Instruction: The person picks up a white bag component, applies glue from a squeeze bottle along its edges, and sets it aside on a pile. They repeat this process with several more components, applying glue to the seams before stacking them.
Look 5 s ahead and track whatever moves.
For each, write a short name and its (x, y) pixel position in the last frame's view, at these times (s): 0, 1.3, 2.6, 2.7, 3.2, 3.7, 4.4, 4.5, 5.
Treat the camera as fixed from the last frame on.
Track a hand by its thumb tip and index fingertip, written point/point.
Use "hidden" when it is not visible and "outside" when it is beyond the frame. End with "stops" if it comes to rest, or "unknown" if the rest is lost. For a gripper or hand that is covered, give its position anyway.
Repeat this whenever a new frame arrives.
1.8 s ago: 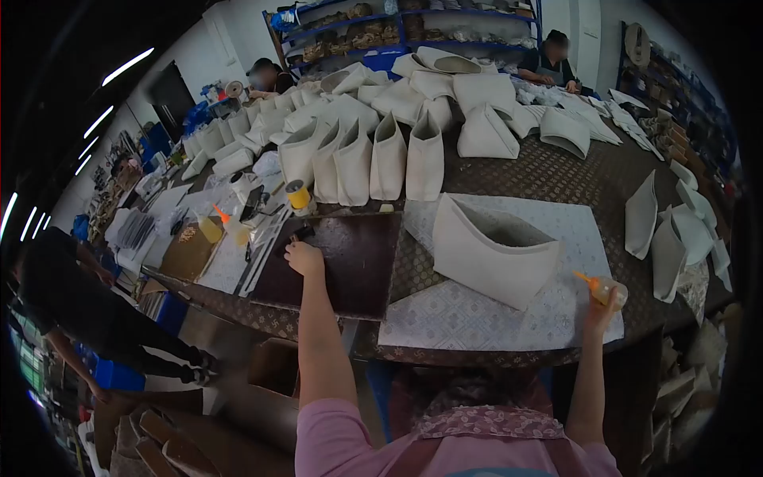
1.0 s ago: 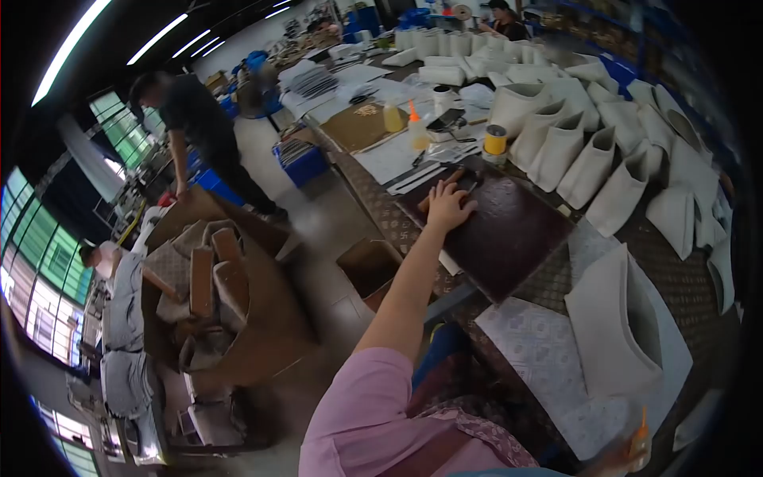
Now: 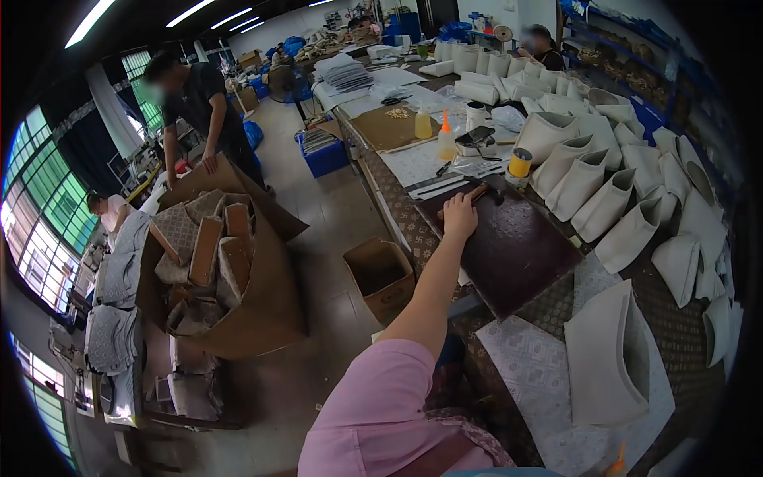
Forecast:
glue squeeze bottle with orange nozzle: (616, 467) outside hidden hidden (680, 428) (649, 456) (709, 380) hidden (699, 405)
white bag component: (607, 355) (597, 360) (557, 384) (557, 385) (561, 378) (577, 353) (560, 376) (561, 376) (571, 363)
left hand: (473, 209)/(469, 195) (629, 401)/(645, 385) (641, 390)/(640, 383) (640, 389)/(640, 383) (646, 370)/(644, 364) (652, 325)/(645, 320) (642, 353)/(637, 349) (642, 352)/(637, 348) (648, 335)/(640, 329)
right hand: (640, 447)/(638, 439) outside unknown

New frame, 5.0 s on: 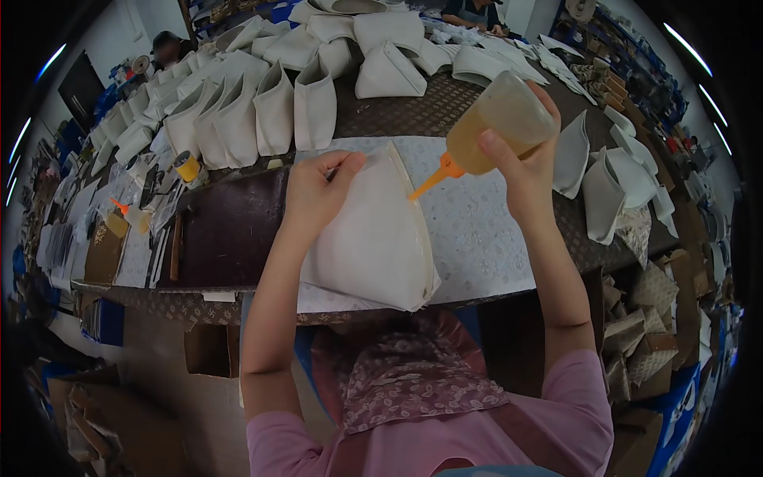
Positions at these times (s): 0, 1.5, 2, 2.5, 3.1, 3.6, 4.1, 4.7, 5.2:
glue squeeze bottle with orange nozzle: (498, 126) (493, 132) (506, 136) (570, 198) (536, 196) (515, 198) (524, 186) (511, 179) (510, 206)
white bag component: (372, 233) (379, 230) (385, 236) (394, 178) (400, 202) (402, 212) (407, 212) (403, 214) (415, 208)
left hand: (361, 158)/(355, 162) (368, 162)/(364, 168) (378, 167)/(372, 172) (318, 147)/(330, 152) (414, 239)/(413, 229) (416, 245)/(413, 240) (416, 239)/(412, 243) (413, 242)/(415, 244) (429, 233)/(431, 232)
right hand: (479, 136)/(529, 88) (480, 133)/(517, 97) (490, 147)/(528, 98) (587, 201)/(581, 190) (540, 193)/(552, 192) (511, 196)/(535, 190) (523, 183)/(543, 180) (506, 176)/(530, 169) (515, 196)/(520, 202)

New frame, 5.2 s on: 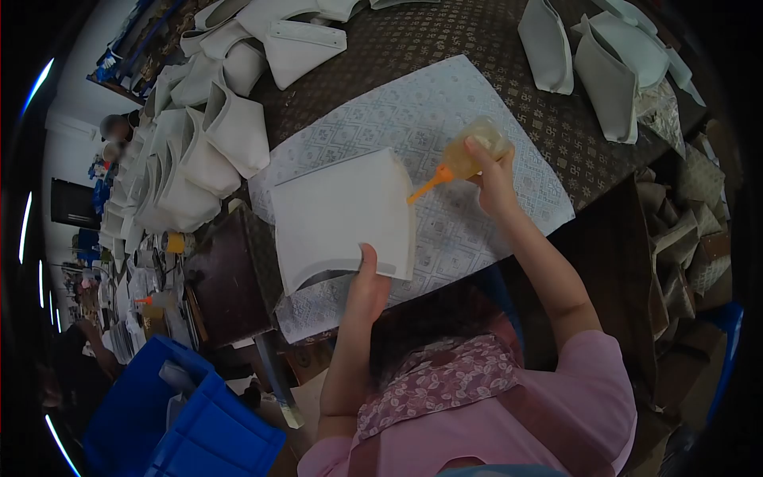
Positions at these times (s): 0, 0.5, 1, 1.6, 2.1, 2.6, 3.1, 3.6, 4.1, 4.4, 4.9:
glue squeeze bottle with orange nozzle: (472, 150) (471, 217) (467, 131) (480, 179) (504, 221) (471, 46) (486, 44) (442, 128) (447, 30) (427, 85) (431, 177)
white bag component: (343, 216) (347, 215) (341, 239) (344, 229) (345, 218) (320, 250) (342, 281) (339, 271) (339, 274) (332, 267) (314, 238)
left hand: (363, 244)/(381, 227) (368, 237)/(385, 217) (334, 280)/(354, 256) (358, 261)/(382, 240) (405, 285)/(387, 233) (297, 179)/(293, 166) (339, 200)/(341, 192) (324, 188)/(326, 179) (315, 188)/(317, 180) (299, 179)/(305, 173) (259, 161)/(268, 158)
right hand: (470, 140)/(490, 135) (473, 211)/(487, 187) (467, 124)/(484, 117) (476, 174)/(500, 157) (516, 221)/(507, 198) (470, 31)/(491, 10) (470, 39)/(519, 7) (409, 153)/(457, 45) (419, 28)/outside (390, 104)/(454, 15) (387, 218)/(473, 66)

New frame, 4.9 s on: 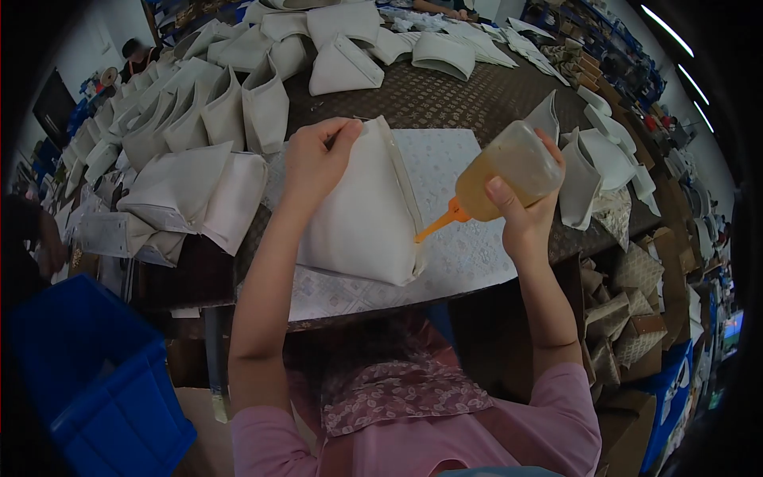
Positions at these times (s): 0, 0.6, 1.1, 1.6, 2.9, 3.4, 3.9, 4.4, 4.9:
glue squeeze bottle with orange nozzle: (507, 173) (494, 163) (479, 68) (493, 170) (525, 209) (516, 228) stops
white bag component: (361, 206) (350, 211) (349, 225) (347, 210) (369, 150) (348, 147) (303, 93) (299, 101) (291, 81)
left hand: (356, 125)/(353, 128) (334, 130)/(335, 135) (340, 144)/(341, 149) (332, 130)/(334, 133) (366, 131)/(360, 137) (316, 130)/(321, 115) (275, 79)/(282, 70) (270, 86)/(278, 76) (351, 35)/(335, 26)
right hand: (491, 180)/(536, 133) (476, 174)/(527, 126) (470, 59)/(505, 49) (478, 181)/(513, 136) (544, 205)/(527, 196) (524, 224)/(526, 224) (525, 227)/(522, 225) (525, 228)/(523, 226) (523, 232)/(523, 235)

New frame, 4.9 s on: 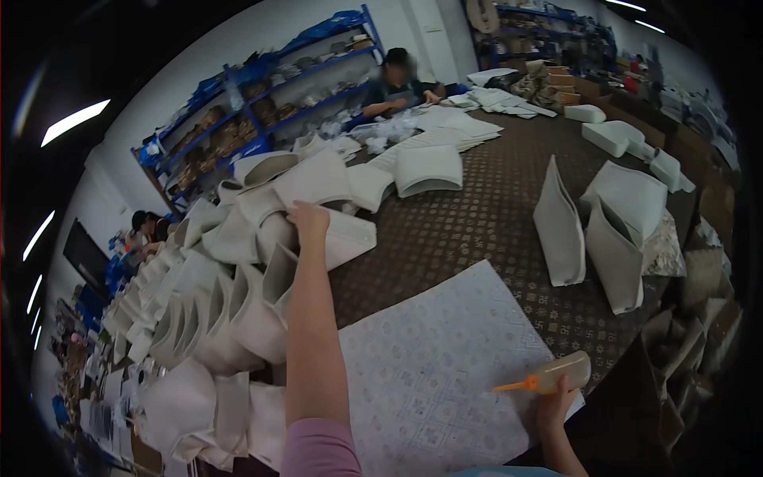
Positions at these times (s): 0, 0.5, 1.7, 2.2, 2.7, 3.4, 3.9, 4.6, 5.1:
glue squeeze bottle with orange nozzle: (561, 374) (560, 374) (561, 372) (560, 372) (562, 370) (513, 440) (497, 443) (482, 417) (509, 394)
white bag component: (279, 284) (279, 284) (293, 296) stops
white bag component: (342, 236) (351, 214) (324, 220) stops
white bag component: (179, 405) (179, 405) (179, 405) (178, 407) (186, 384) (408, 434) (389, 441) (376, 444) (374, 445)
left hand: (316, 209)/(297, 204) (330, 193)/(318, 182) (258, 273)/(256, 281) (177, 440)/(184, 442) (150, 405)/(152, 403) (382, 461)/(363, 452) (354, 466)/(360, 453) outside/(418, 465) outside/(402, 467)
right hand: (568, 377)/(571, 368) (566, 377)/(568, 363) (565, 370)/(562, 360) (567, 367)/(558, 356) (573, 369)/(561, 358) (533, 439)/(516, 421) (511, 446)/(499, 424) (498, 417)/(481, 398) (497, 412)/(538, 358)

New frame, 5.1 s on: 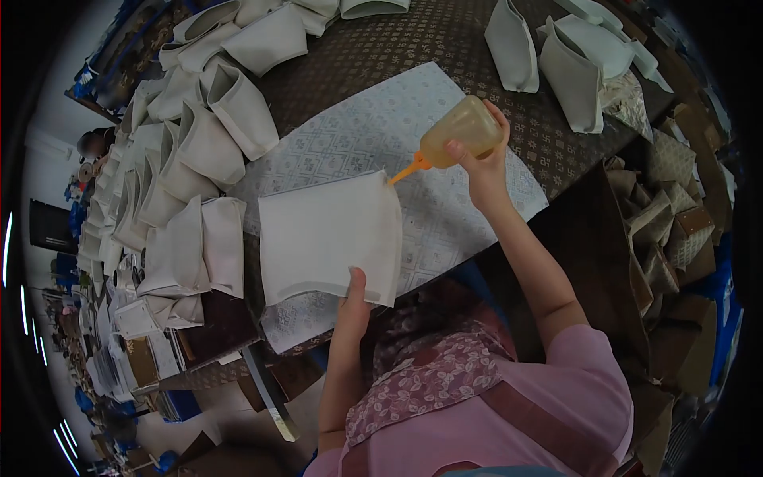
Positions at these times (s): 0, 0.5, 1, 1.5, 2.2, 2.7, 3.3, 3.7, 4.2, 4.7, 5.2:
glue squeeze bottle with orange nozzle: (459, 134) (446, 137) (454, 150) (470, 192) (463, 174) (466, 180) (489, 221) (494, 113) (450, 55) (435, 57) (422, 135)
white bag component: (329, 236) (330, 238) (330, 236) (333, 228) (325, 245) (324, 239) (333, 222) (307, 194) (347, 269) (352, 273) (341, 255)
left hand: (351, 268)/(360, 258) (351, 269)/(360, 260) (352, 264)/(360, 255) (361, 248)/(375, 236) (335, 277)/(353, 260) (332, 275)/(354, 255) (380, 282)/(377, 247) (286, 206)/(275, 192) (310, 211)/(310, 200) (315, 215)/(319, 206) (288, 200)/(290, 190)
right hand: (447, 144)/(486, 104) (430, 150)/(471, 108) (452, 142)/(462, 135) (469, 187)/(482, 174) (463, 167)/(470, 159) (463, 176)/(485, 165) (504, 215)/(491, 202) (511, 105)/(502, 81) (446, 38)/(470, 23) (421, 47)/(455, 23) (389, 153)/(440, 68)

